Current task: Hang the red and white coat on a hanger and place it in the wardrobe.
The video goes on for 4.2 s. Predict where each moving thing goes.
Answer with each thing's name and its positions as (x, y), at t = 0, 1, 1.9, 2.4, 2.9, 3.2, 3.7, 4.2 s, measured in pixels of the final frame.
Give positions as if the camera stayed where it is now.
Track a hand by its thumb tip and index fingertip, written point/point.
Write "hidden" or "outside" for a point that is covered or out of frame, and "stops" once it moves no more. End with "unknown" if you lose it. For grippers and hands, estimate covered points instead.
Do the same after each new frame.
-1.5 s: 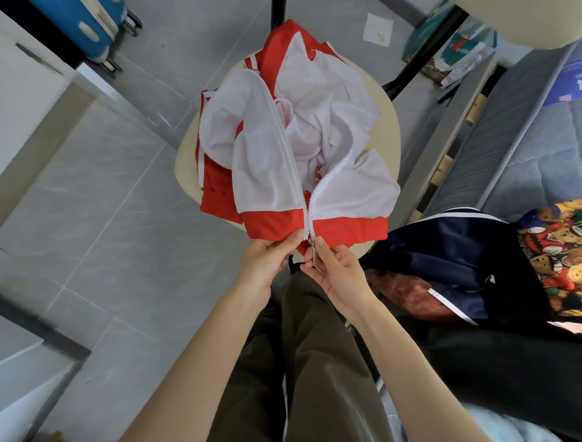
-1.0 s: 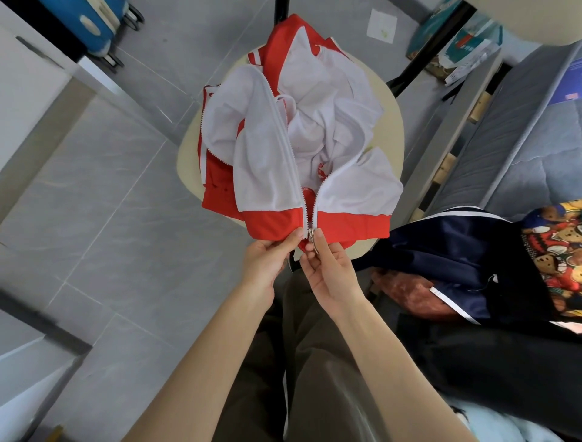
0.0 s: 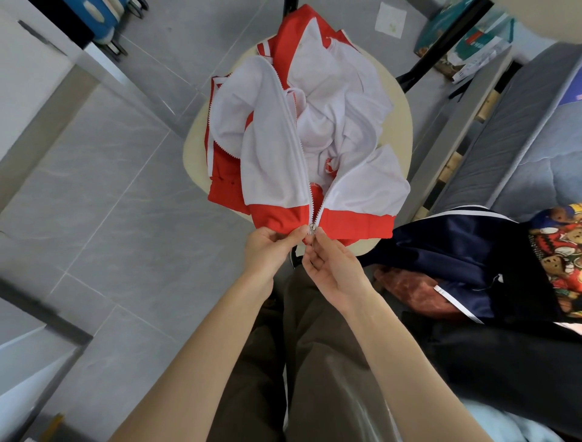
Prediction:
red and white zip jacket: (305, 141) (296, 145) (295, 144) (302, 132) (275, 85) hidden hidden hidden
left hand: (306, 224)/(301, 228) (296, 235)/(288, 242) (319, 179)/(307, 184) (320, 145)/(292, 161) outside unknown
right hand: (315, 229)/(306, 232) (314, 235)/(315, 240) (324, 152)/(323, 164) (320, 68)/(312, 89) outside unknown

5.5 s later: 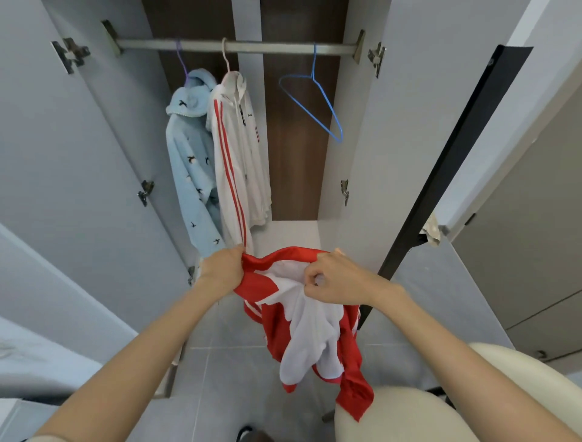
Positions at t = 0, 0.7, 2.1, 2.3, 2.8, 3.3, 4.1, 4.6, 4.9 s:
red and white zip jacket: (309, 319) (248, 215) (272, 141) (265, 151) (248, 204) (238, 211) (142, 282) (67, 277) (69, 269)
blue clothes hanger: (313, 98) (313, 98) (323, 96) (323, 111) (308, 165) (295, 199) (249, 213) (163, 178) (147, 147)
left hand: (237, 255)/(239, 253) (268, 135)/(271, 138) (274, 89)/(276, 91) (269, 99)/(271, 100) (251, 146)/(254, 150) (274, 142)/(280, 141) (190, 137)/(193, 149) (119, 117)/(138, 122) (100, 93)/(102, 114)
right hand: (307, 280)/(317, 289) (287, 186)/(286, 188) (320, 64)/(320, 65) (322, 78)/(324, 85) (310, 132)/(307, 144) (299, 171)/(300, 182) (236, 178)/(240, 192) (159, 162)/(165, 185) (182, 264)/(168, 226)

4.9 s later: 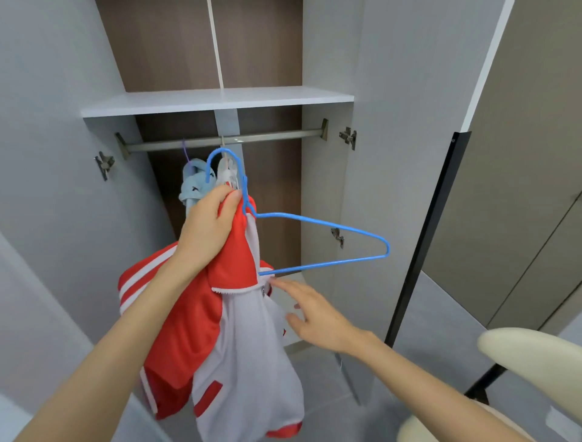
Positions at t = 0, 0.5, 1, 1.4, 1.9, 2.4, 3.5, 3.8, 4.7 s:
red and white zip jacket: (227, 333) (249, 321) (271, 324) (273, 315) (279, 306) (291, 324) (294, 280) (296, 297) (327, 311)
blue clothes hanger: (264, 223) (242, 222) (248, 239) (265, 243) (291, 234) (298, 243) (371, 217) (354, 227) (372, 233)
left hand: (236, 192)/(241, 205) (215, 202)/(221, 217) (220, 224)/(223, 242) (247, 225)/(242, 241) (280, 219)/(268, 244) (290, 225)/(269, 244) (217, 183)/(220, 180) (216, 188)/(222, 188) (275, 242)/(288, 240)
right hand: (291, 312)/(270, 284) (308, 305)/(303, 277) (346, 283)/(351, 281) (351, 274)/(356, 274) (325, 237)/(322, 241) (304, 246)/(312, 250) (356, 218)/(357, 238) (344, 225)/(351, 254) (370, 221)/(387, 239)

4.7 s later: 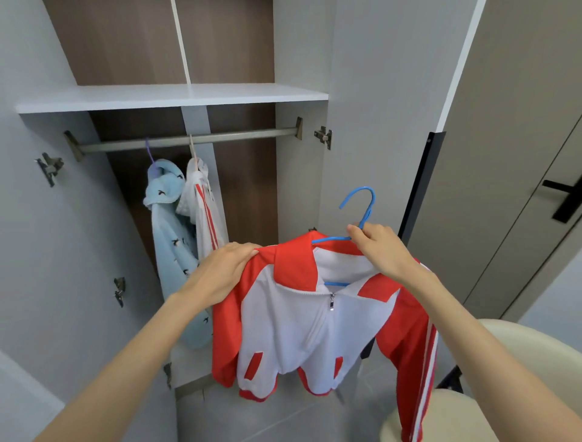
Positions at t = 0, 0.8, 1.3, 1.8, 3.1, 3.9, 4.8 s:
red and white zip jacket: (309, 324) (294, 338) (275, 315) (271, 318) (308, 308) (259, 231) (245, 232)
blue clothes hanger: (353, 238) (318, 234) (306, 207) (284, 205) (292, 215) (241, 153) (228, 158)
left hand: (251, 251)/(264, 248) (290, 234)/(285, 248) (273, 211)/(272, 226) (257, 221)/(261, 231) (257, 226)/(261, 211) (196, 173)/(189, 160) (204, 183)/(198, 166)
right hand: (350, 225)/(368, 244) (326, 232)/(332, 233) (293, 280)/(289, 267) (316, 285)/(295, 282) (306, 225)/(301, 228) (244, 157)/(243, 165) (231, 162)/(229, 166)

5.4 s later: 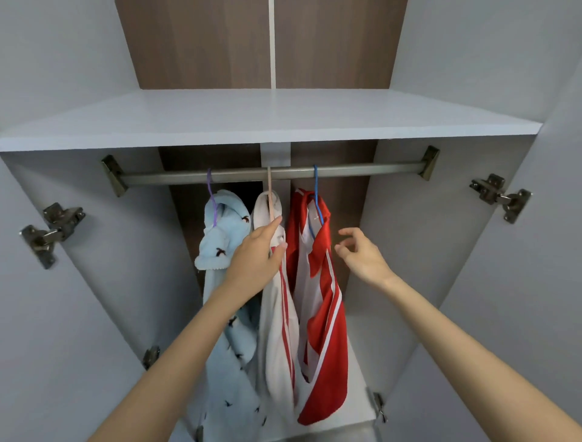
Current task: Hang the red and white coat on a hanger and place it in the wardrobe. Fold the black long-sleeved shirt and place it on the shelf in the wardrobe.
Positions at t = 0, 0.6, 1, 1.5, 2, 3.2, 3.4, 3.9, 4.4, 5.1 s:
left hand: (284, 240)/(279, 211) (360, 388)/(356, 347) outside unknown
right hand: (335, 243)/(339, 231) (429, 407)/(418, 397) outside unknown

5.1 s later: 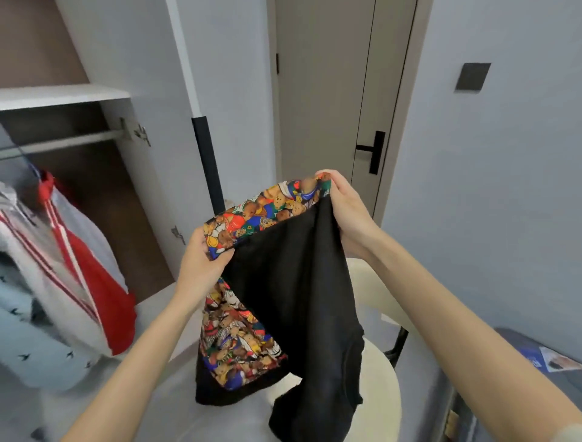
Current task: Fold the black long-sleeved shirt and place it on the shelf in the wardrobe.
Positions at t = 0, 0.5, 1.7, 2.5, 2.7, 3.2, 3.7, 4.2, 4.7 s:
black long-sleeved shirt with colorful bear print: (291, 296) (304, 274) (307, 304) (333, 303) (326, 294) (354, 290) (359, 294) (338, 322) (317, 416)
left hand: (234, 247)/(219, 228) (340, 302)/(298, 257) (319, 200)/(326, 204) (331, 206)/(326, 227) (340, 199)/(333, 220) (345, 270)/(337, 232) (307, 225)/(313, 228) (300, 226)/(306, 223) (293, 275)/(293, 280)
right hand: (324, 181)/(307, 182) (314, 147)/(305, 153) (345, 198)/(338, 200) (369, 236)/(365, 223) (364, 229)/(365, 230) (367, 179)/(363, 184) (414, 190)/(412, 206) (445, 240)/(436, 240) (410, 290)/(422, 306)

